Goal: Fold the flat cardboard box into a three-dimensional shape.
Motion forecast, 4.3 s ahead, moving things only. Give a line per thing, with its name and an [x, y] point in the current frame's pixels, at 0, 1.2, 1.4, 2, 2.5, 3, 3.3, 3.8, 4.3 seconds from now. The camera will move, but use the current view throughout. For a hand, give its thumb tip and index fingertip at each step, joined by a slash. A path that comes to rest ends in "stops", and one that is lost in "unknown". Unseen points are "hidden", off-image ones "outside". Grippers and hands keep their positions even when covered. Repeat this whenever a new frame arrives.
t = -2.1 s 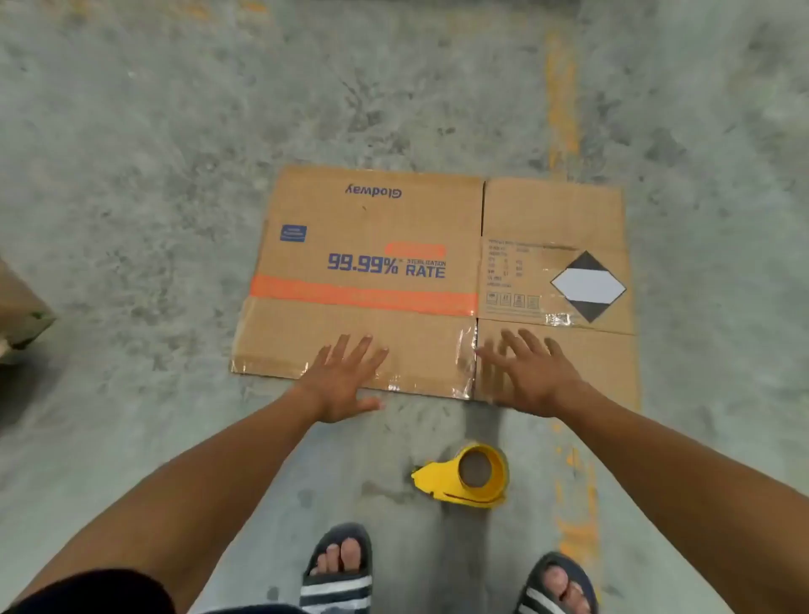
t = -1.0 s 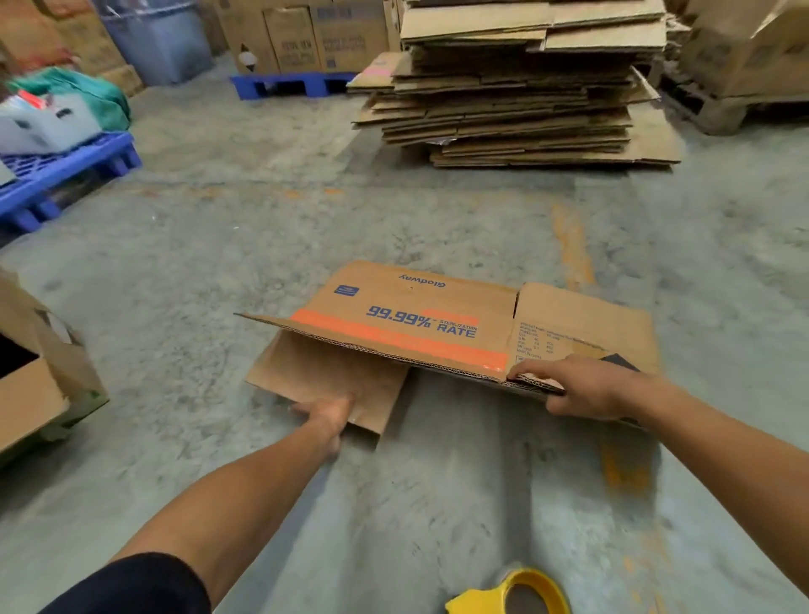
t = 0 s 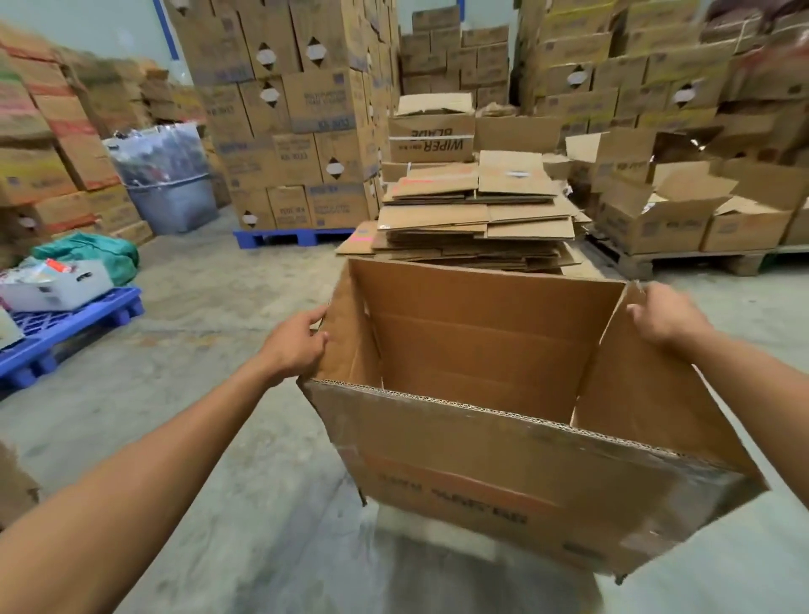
brown cardboard box with orange stripe: [506, 411] [479, 484] [470, 485] [473, 499] [471, 498] [462, 497] [464, 495] [478, 494] [476, 529]
left hand: [324, 333]/[341, 310] [391, 479]/[385, 449] [412, 462]/[387, 455] [409, 522]/[399, 475] [410, 518]/[398, 479] [346, 529]/[377, 493] [369, 418]/[369, 400] [381, 434]/[371, 415] [368, 490]/[342, 459]
right hand: [628, 307]/[642, 305] [509, 377]/[515, 366] [534, 421]/[527, 402] [540, 431]/[561, 426] [510, 360]/[526, 346] [506, 439]/[514, 429] [516, 395]/[533, 425] [558, 447]/[559, 421] [544, 448]/[545, 432]

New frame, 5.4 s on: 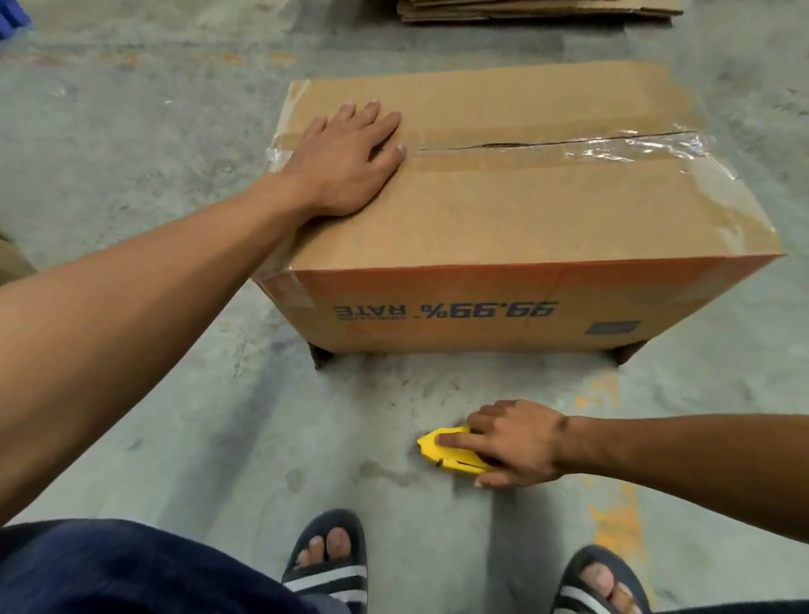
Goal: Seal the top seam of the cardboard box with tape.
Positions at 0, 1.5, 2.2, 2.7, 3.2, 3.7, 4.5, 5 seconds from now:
brown cardboard box with orange stripe: [506, 222] [487, 227] [487, 227] [487, 227] [487, 227] [487, 227] [487, 227] [496, 223]
yellow tape dispenser: [465, 449] [683, 21] [656, 60] [470, 21] [409, 94] [403, 95] [403, 106] [584, 105]
left hand: [399, 144]/[394, 109] outside/[506, 69] [520, 61]/[529, 64] [233, 67]/[247, 84] [233, 150]/[246, 165] [272, 182]/[275, 186] [338, 167]/[329, 103] [370, 179]/[343, 116]
right hand: [473, 479]/[439, 431] outside outside outside [367, 86]/[337, 82] [364, 80]/[334, 84] [357, 103]/[330, 104] [556, 102]/[507, 102]

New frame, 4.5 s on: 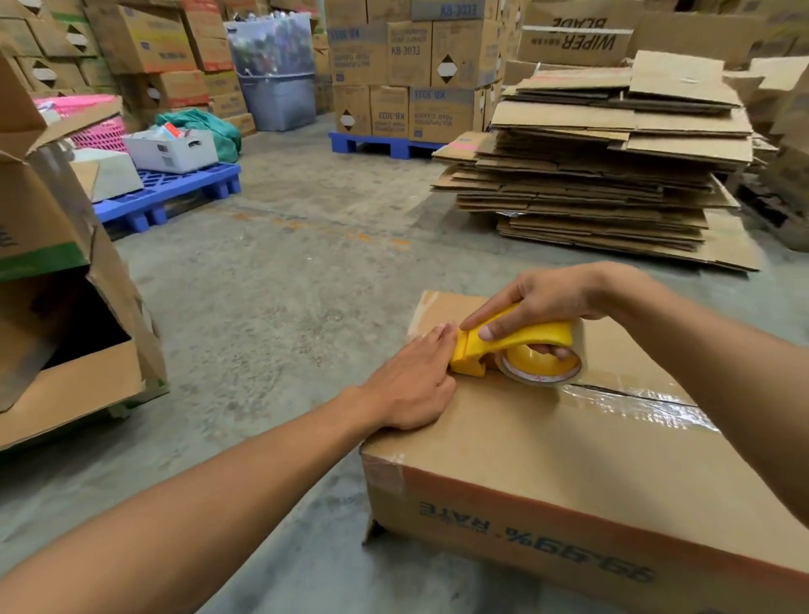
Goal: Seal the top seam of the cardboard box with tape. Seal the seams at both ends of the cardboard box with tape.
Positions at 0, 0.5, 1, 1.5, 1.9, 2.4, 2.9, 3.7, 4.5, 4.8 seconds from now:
brown cardboard box with orange stripe: [575, 449] [587, 452] [596, 456] [572, 446] [573, 443] [563, 424] stops
yellow tape dispenser: [522, 348] [686, 381] [753, 387] outside outside outside outside outside outside outside
left hand: [451, 369]/[454, 319] [477, 388]/[462, 329] [575, 414]/[558, 340] [666, 437]/[639, 366] [774, 460]/[722, 370] outside outside [757, 268]/[750, 299] [775, 301]/[787, 311] [799, 301]/[787, 327]
right hand: [485, 339]/[461, 330] [658, 376]/[609, 359] [708, 383]/[660, 365] outside/[775, 382] outside outside outside outside outside outside

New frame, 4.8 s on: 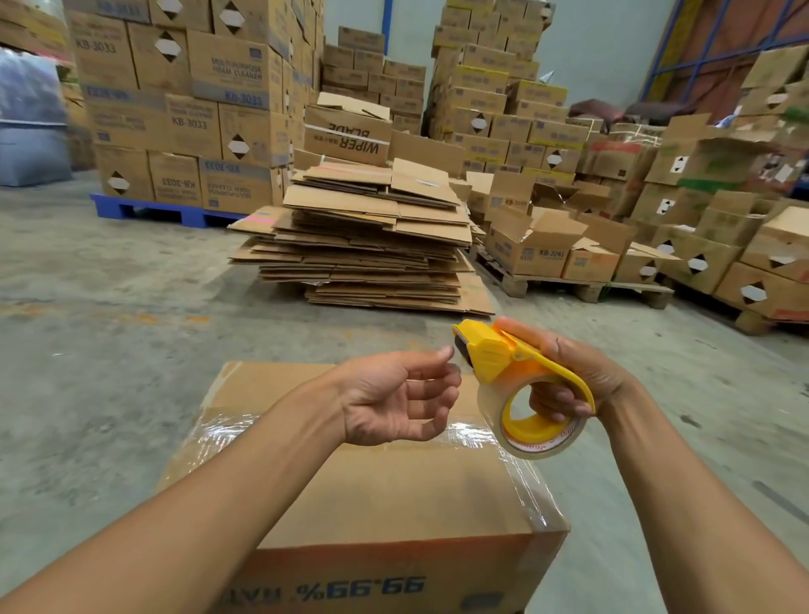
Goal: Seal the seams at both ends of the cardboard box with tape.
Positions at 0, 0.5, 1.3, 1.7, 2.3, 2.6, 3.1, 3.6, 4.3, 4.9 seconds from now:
brown cardboard box with orange stripe: [360, 487] [360, 487] [360, 487] [360, 487] [360, 487] [360, 487] [360, 487] [360, 487] [340, 478] [358, 492]
yellow tape dispenser: [525, 386] [601, 474] [527, 419] [515, 420] [513, 421] [514, 417] [600, 590] outside outside [482, 378]
left hand: [462, 358]/[463, 375] [401, 413]/[399, 410] [476, 356]/[476, 357] [472, 363]/[471, 364] [462, 340]/[464, 336] [490, 385]/[505, 382] [485, 389]/[500, 376] [489, 395]/[497, 380] [552, 544]/[567, 486] [370, 550]/[398, 474]
right hand: [520, 344]/[487, 325] [593, 440]/[542, 408] [508, 377]/[511, 362] [493, 376]/[499, 365] [492, 379]/[496, 366] [494, 378]/[497, 369] [567, 522]/[558, 486] [601, 596]/outside [595, 553]/[597, 547] [471, 363]/[480, 339]

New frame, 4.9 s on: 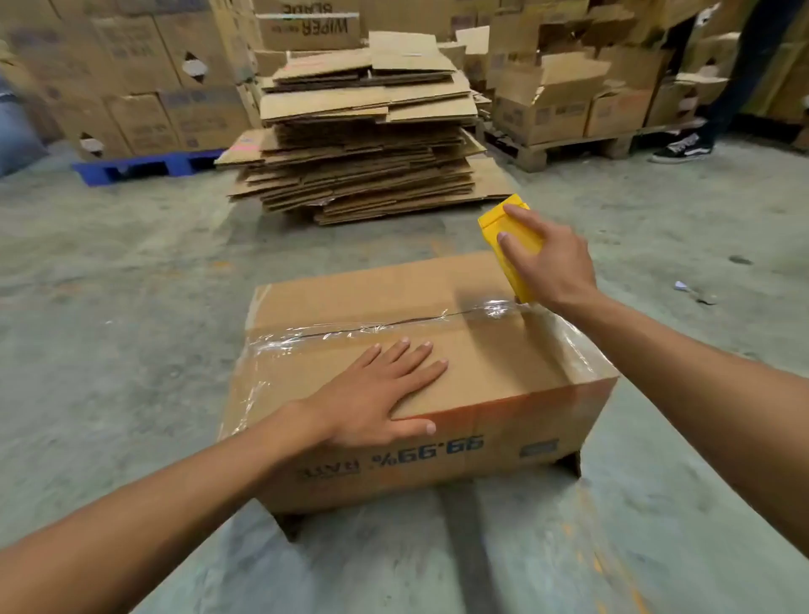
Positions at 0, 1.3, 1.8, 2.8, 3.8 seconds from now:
brown cardboard box with orange stripe: [411, 380] [578, 350] [587, 348] stops
yellow tape dispenser: [516, 247] [478, 251] [517, 301] [550, 317] [503, 304]
left hand: [434, 422]/[446, 356] [439, 311]/[457, 318] [455, 284]/[460, 295] [447, 248]/[448, 252] [430, 257]/[415, 255]
right hand: [502, 233]/[506, 206] [484, 214]/[461, 195] [525, 248]/[478, 240] [518, 286]/[509, 267] [478, 277]/[477, 260]

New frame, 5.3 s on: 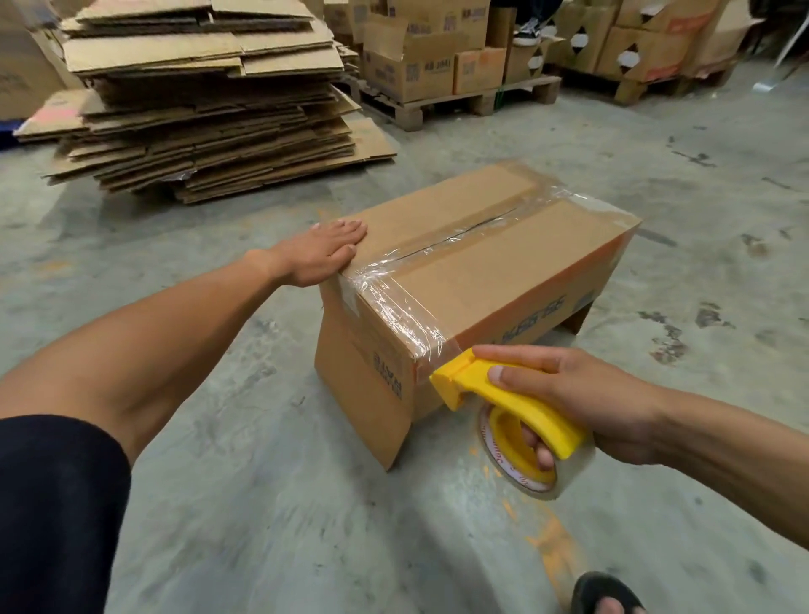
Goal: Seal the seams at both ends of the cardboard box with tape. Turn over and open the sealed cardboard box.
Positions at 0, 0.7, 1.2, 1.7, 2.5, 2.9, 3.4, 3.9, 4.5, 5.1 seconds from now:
brown cardboard box with orange stripe: [468, 291] [468, 291] [469, 282] [451, 278] [398, 291] [329, 304] [270, 311] [284, 332] [283, 334] [251, 257]
yellow tape dispenser: [516, 418] [474, 468] [450, 510] [429, 519] [429, 519] [429, 519] [429, 519] [429, 519] [429, 519] hidden
left hand: [354, 247]/[362, 227] [460, 332]/[466, 282] [422, 345]/[448, 290] [360, 313]/[377, 284] [274, 269]/[261, 248] [189, 290]/[157, 267] [160, 400]/[28, 361] [90, 353]/[73, 360] [106, 339]/[92, 328] [86, 311]/[40, 286]
right hand: [486, 367]/[465, 344] [446, 455]/[430, 429] [460, 518]/[409, 507] [386, 295]/[367, 314] [483, 219]/[501, 208] [410, 218]/[425, 200] [368, 285]/[388, 213] [403, 232]/[398, 239] [371, 243]/[369, 238] [370, 218]/[376, 181]

